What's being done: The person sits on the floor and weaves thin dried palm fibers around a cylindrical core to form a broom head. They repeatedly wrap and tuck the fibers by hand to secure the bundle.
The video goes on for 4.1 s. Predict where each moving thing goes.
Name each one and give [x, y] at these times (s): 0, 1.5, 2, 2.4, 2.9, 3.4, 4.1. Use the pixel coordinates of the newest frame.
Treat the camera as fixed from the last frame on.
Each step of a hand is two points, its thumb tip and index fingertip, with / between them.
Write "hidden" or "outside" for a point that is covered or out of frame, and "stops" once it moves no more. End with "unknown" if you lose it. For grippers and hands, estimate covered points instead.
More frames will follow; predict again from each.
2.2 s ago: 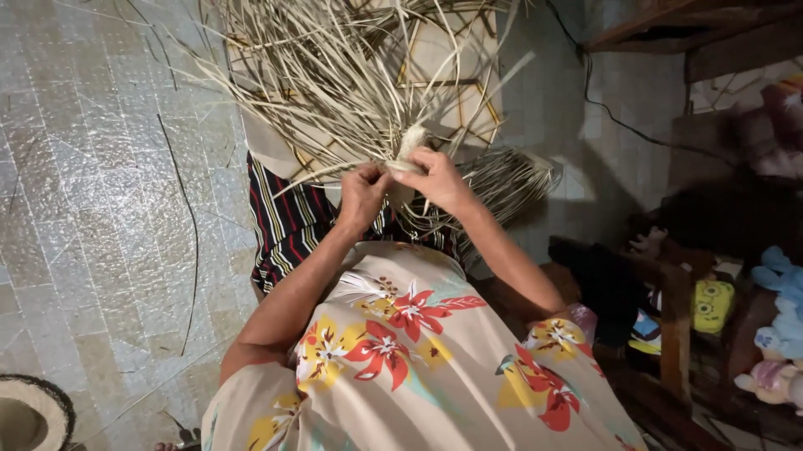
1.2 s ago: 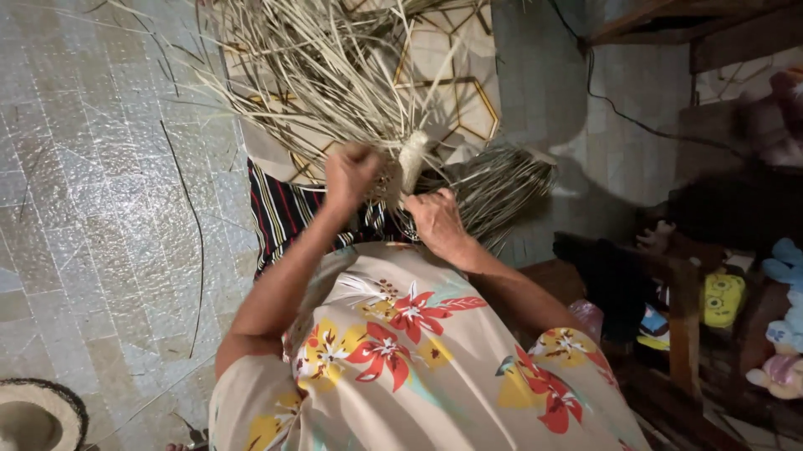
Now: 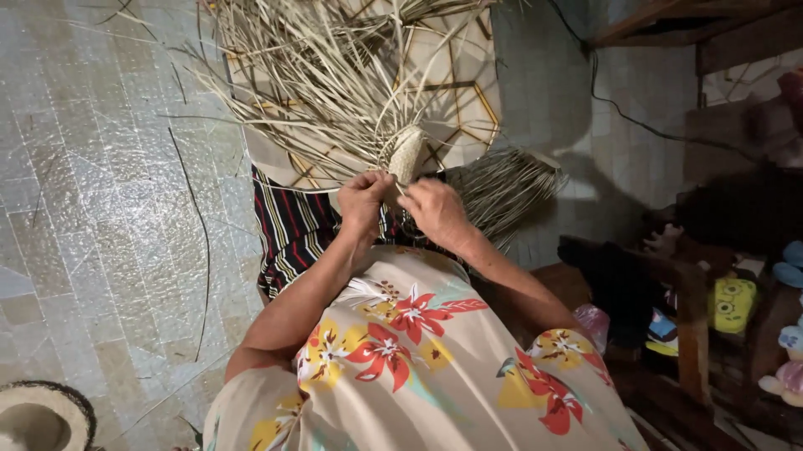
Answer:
woven palm fiber piece with loose strands: [405, 155] [408, 152] [404, 159] [402, 158] [404, 145] [404, 139] [412, 155]
left hand: [399, 177]/[391, 180] [408, 238]/[406, 241] [385, 184]/[377, 183] [386, 190]/[385, 187] [386, 188]/[387, 184] [392, 186]/[394, 190] [393, 180]/[395, 179]
right hand: [401, 197]/[409, 199] [402, 193]/[398, 188] [395, 201]/[404, 201] [391, 196]/[394, 194] [380, 178]/[372, 172] [381, 170]/[382, 169] [403, 200]/[407, 199]

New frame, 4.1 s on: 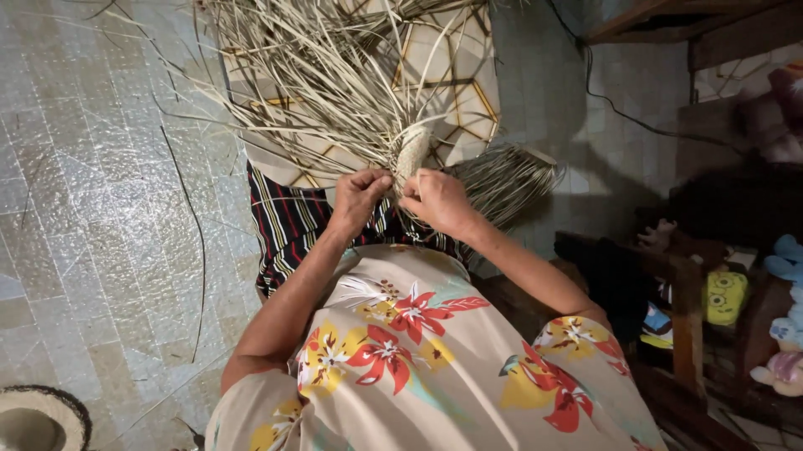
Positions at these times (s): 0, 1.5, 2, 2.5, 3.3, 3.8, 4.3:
right hand: [405, 198]/[408, 197] [398, 188]/[400, 180] [409, 187]/[420, 191] [400, 160]/[388, 148] [402, 176]/[412, 176] [485, 141]/[557, 95] [407, 208]/[417, 213]

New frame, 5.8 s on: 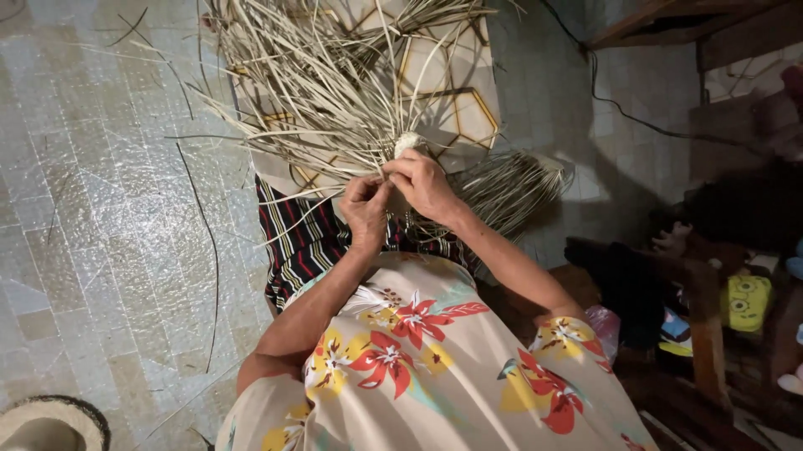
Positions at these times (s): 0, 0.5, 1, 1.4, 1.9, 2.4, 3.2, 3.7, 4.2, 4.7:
single dried palm strip: hidden hidden hidden hidden hidden outside [400, 68] [361, 155] [377, 170] [360, 176]
left hand: [393, 177]/[382, 180] [373, 167]/[372, 177] [438, 105]/[436, 88] [401, 65]/[406, 34] [391, 73]/[399, 34] [397, 70]/[399, 32] [410, 81]/[402, 50] [359, 165]/[358, 162] [335, 199]/[346, 204] [205, 223]/[204, 226]
right hand: [391, 176]/[382, 170] [396, 167]/[394, 152] [478, 51]/[472, 51] outside outside outside [492, 70]/[467, 42] [373, 155]/[364, 158] [414, 142]/[411, 141] [455, 139]/[451, 138]

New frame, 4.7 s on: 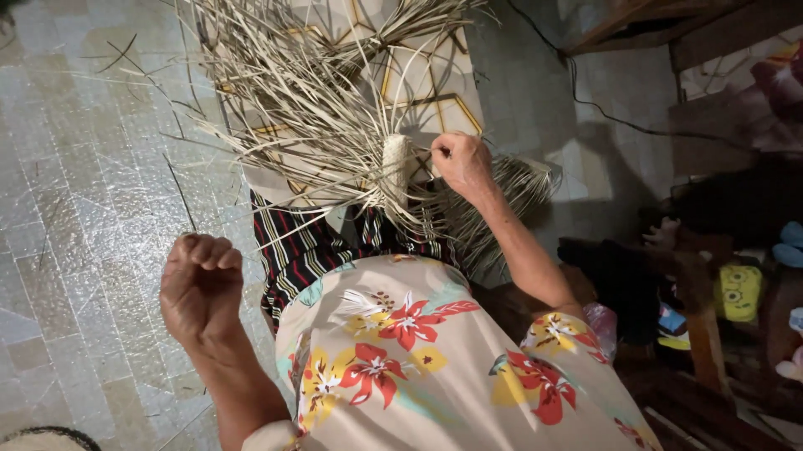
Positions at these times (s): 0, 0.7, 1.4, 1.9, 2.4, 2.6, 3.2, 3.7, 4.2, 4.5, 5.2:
single dried palm strip: [341, 195] [375, 193] [368, 207] [378, 213] [374, 221] [378, 221] [371, 215] [456, 186] [399, 221] [394, 218] [376, 210]
left hand: [186, 250]/[185, 253] [380, 204]/[377, 197] [353, 208]/[359, 205] [371, 216]/[374, 211] [365, 221]/[363, 224] [352, 219]/[351, 222] [286, 219]/[288, 217] [195, 229]/[187, 220] [389, 227]/[398, 216] [391, 225]/[392, 220] [277, 212]/[280, 214]
right hand: [435, 154]/[431, 153] [385, 197]/[381, 200] [378, 208]/[381, 217] [382, 218]/[382, 218] [385, 224]/[388, 229] [398, 225]/[403, 230] [463, 220]/[460, 219] [505, 203]/[503, 196] [404, 224]/[403, 228] [399, 218]/[395, 219] [447, 212]/[449, 221]

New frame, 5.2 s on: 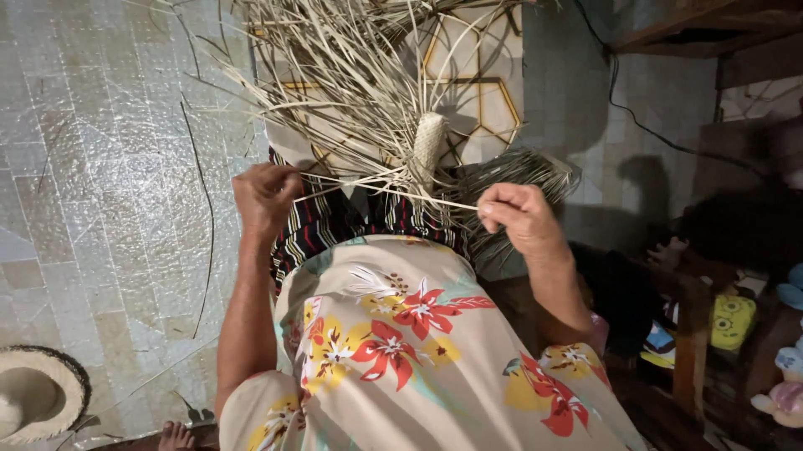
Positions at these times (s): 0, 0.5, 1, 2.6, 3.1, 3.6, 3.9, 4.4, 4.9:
single dried palm strip: [401, 193] [411, 212] [418, 222] [403, 178] [405, 186] [430, 165] [471, 167] [397, 193] [402, 200]
left hand: [296, 177]/[299, 180] [148, 185]/[161, 194] [400, 225]/[401, 219] [400, 186]/[399, 183] [389, 187]/[389, 184] [305, 187]/[304, 185] [319, 191]/[326, 191] [375, 177]/[377, 178] [400, 190]/[396, 185]
right hand: [479, 209]/[479, 218] [504, 226]/[501, 230] [436, 216]/[440, 226] [456, 187]/[448, 177] [418, 179]/[417, 180] [551, 142]/[552, 142] [611, 144]/[626, 132] [415, 202]/[411, 208] [406, 204]/[403, 206]

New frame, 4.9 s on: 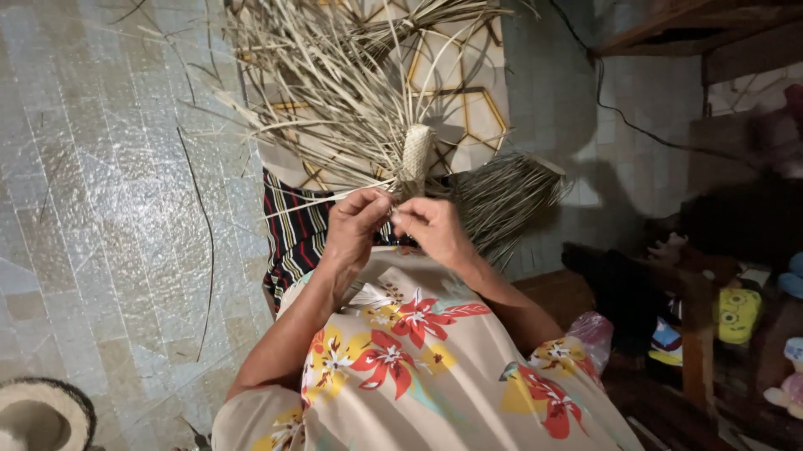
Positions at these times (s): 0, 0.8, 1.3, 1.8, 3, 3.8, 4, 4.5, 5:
single dried palm strip: [393, 210] [393, 199] [387, 190] [393, 215] [390, 182] [398, 175] hidden hidden hidden
left hand: [390, 200]/[386, 196] [343, 209]/[348, 205] [223, 213]/[223, 209] [232, 198]/[216, 172] [376, 181]/[369, 188] [390, 178]/[387, 185] [394, 177]/[392, 183] stops
right hand: [396, 213]/[393, 216] [443, 197]/[443, 199] [479, 179]/[479, 179] [440, 201]/[437, 199] [403, 173]/[400, 164] stops

